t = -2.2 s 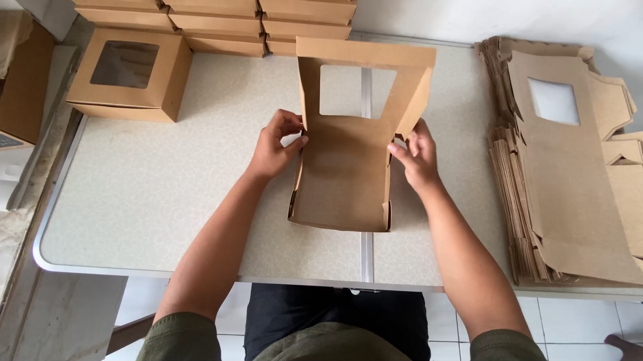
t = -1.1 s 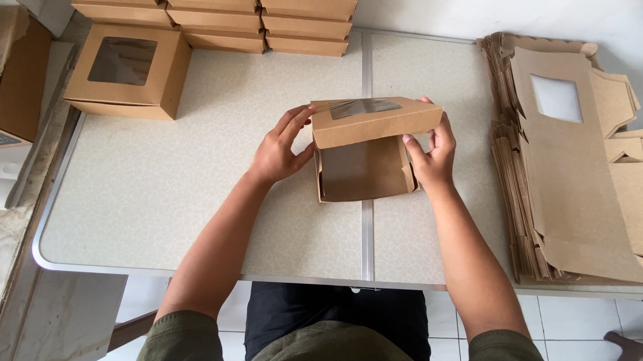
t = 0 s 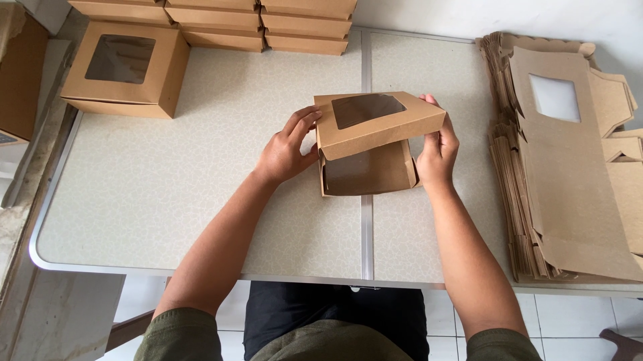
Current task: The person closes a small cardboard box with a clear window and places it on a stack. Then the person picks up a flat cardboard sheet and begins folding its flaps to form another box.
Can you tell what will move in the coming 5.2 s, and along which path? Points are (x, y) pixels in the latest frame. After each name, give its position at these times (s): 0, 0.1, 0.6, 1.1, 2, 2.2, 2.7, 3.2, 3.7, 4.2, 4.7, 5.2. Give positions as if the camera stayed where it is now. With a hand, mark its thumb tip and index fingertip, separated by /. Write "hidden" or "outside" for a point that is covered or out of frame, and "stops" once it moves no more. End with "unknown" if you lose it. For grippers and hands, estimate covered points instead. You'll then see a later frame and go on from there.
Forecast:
brown cardboard box with clear window: (373, 140) (372, 141) (371, 140) (359, 135) (364, 129) (364, 127) (356, 119) (336, 125) (334, 125) (333, 122) (332, 118) (348, 113)
left hand: (313, 145)/(321, 114) (314, 144)/(322, 113) (314, 144)/(322, 114) (307, 138)/(313, 106) (320, 167)/(323, 107) (328, 197)/(328, 114) (323, 159)/(321, 110) (284, 125)/(280, 82) (304, 123)/(277, 88) (277, 117)/(276, 88) (303, 129)/(285, 88) (330, 159)/(318, 104)
right hand: (430, 120)/(429, 98) (431, 120)/(430, 97) (426, 120)/(418, 109) (392, 150)/(397, 114) (421, 145)/(410, 114) (423, 143)/(406, 112) (408, 146)/(397, 115) (377, 172)/(363, 152) (366, 154)/(372, 121) (364, 156)/(371, 128) (364, 162)/(373, 132) (371, 147)/(386, 123)

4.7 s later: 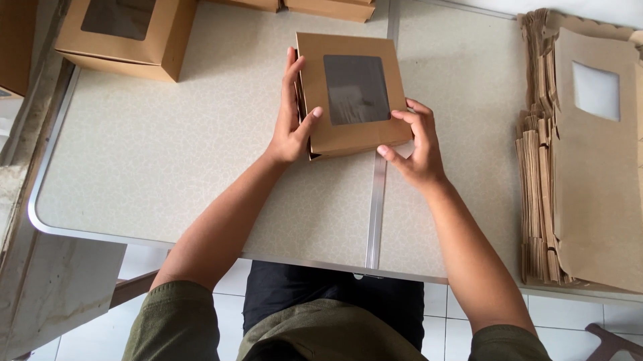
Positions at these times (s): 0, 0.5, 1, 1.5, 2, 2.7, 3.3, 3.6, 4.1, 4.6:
brown cardboard box with clear window: (352, 97) (370, 92) (371, 87) (370, 80) (369, 83) (370, 84) (369, 85) (373, 89) (384, 100) (373, 106)
left hand: (319, 108)/(303, 59) (344, 142)/(338, 80) (316, 129)/(332, 75) (313, 118)/(318, 64) (317, 125)/(330, 68) (322, 128)/(337, 84) (330, 132)/(337, 87) (343, 146)/(344, 97) (336, 135)/(337, 84) (324, 111)/(311, 65)
right hand: (381, 148)/(394, 115) (390, 132)/(410, 106) (390, 130)/(408, 107) (391, 131)/(404, 108) (388, 132)/(400, 110) (391, 131)/(403, 108) (395, 130)/(405, 106) (392, 134)/(413, 106) (365, 155)/(386, 123) (365, 167)/(379, 131)

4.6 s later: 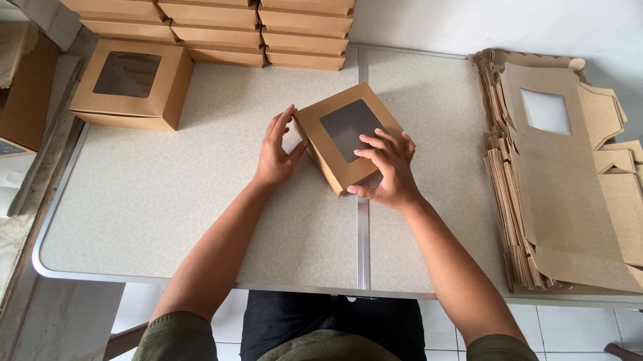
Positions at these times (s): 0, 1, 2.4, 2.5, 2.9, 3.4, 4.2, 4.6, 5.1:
brown cardboard box with clear window: (349, 136) (342, 140) (341, 136) (340, 137) (338, 137) (343, 128) (359, 124) stops
left hand: (306, 144)/(292, 106) (334, 189)/(322, 121) (339, 181)/(314, 112) (331, 171)/(304, 107) (287, 129)/(287, 118) (295, 135)/(293, 117) (323, 157)/(322, 134) (322, 153)/(322, 139) (333, 168)/(333, 136)
right hand: (347, 190)/(356, 157) (341, 195)/(348, 161) (333, 191)/(346, 152) (333, 194)/(345, 154) (335, 196)/(345, 157) (357, 177)/(357, 147) (405, 154)/(387, 130) stops

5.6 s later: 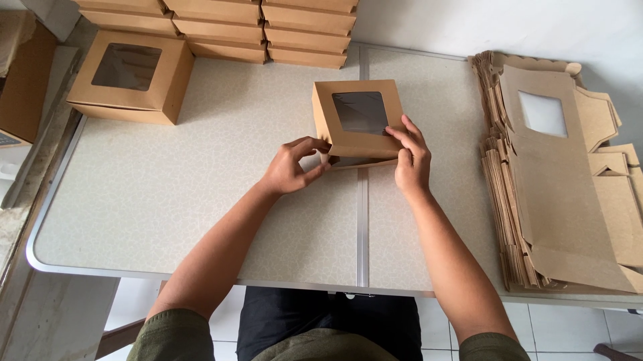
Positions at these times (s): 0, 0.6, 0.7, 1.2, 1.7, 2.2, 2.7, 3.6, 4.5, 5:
brown cardboard box with clear window: (358, 122) (357, 121) (357, 122) (359, 120) (355, 124) (353, 125) (347, 128) stops
left hand: (327, 168)/(329, 147) (327, 167)/(328, 133) (328, 166)/(328, 135) (332, 167)/(324, 114) (337, 180)/(340, 130) (334, 168)/(314, 109) (333, 163)/(316, 110) (317, 152)/(317, 119) (315, 158)/(318, 126) (331, 182)/(326, 137)

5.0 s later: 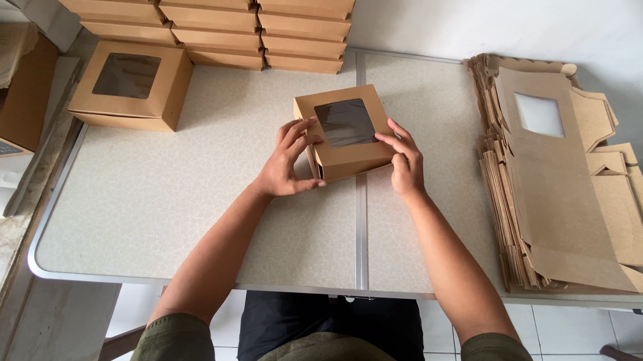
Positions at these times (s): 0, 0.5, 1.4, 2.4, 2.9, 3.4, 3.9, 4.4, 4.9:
brown cardboard box with clear window: (343, 130) (342, 129) (336, 126) (328, 118) (343, 105) (164, 81) (123, 84) (121, 79) (122, 68)
left hand: (328, 186)/(323, 142) (328, 178)/(332, 147) (324, 165)/(333, 148) (311, 144)/(290, 101) (242, 111)/(274, 110) (305, 126)/(304, 140) (297, 134)/(298, 149) (290, 128)/(294, 143) (273, 117)/(281, 131)
right hand: (397, 160)/(377, 136) (396, 160)/(376, 137) (358, 166)/(354, 142) (354, 173)/(378, 127) (348, 171)/(368, 142) (184, 151)/(189, 106) (151, 136)/(131, 98) (148, 128)/(125, 96) (149, 111)/(132, 83)

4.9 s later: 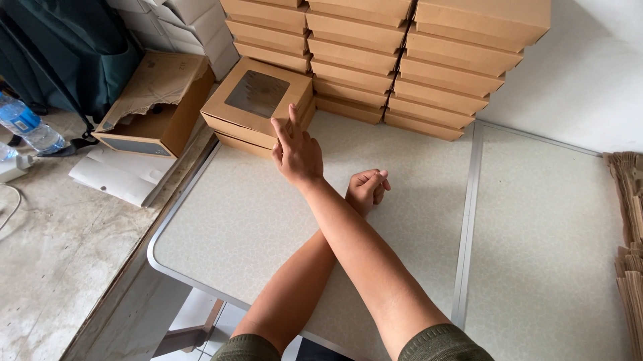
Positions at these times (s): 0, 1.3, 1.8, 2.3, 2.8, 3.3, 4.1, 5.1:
flat cardboard box sheet with window: outside outside outside outside outside outside (510, 298) (448, 269)
left hand: (384, 172)/(388, 188) (389, 173)/(392, 189) (388, 175)/(390, 191) (385, 176)/(387, 189) (385, 177)/(388, 190) (385, 176)/(388, 190) (386, 179)/(388, 191) (396, 194)/(394, 170)
right hand: (277, 145)/(273, 120) (285, 155)/(294, 122) (446, 258)/(450, 238) outside outside outside (432, 310)/(437, 316) (513, 241)/(528, 218)

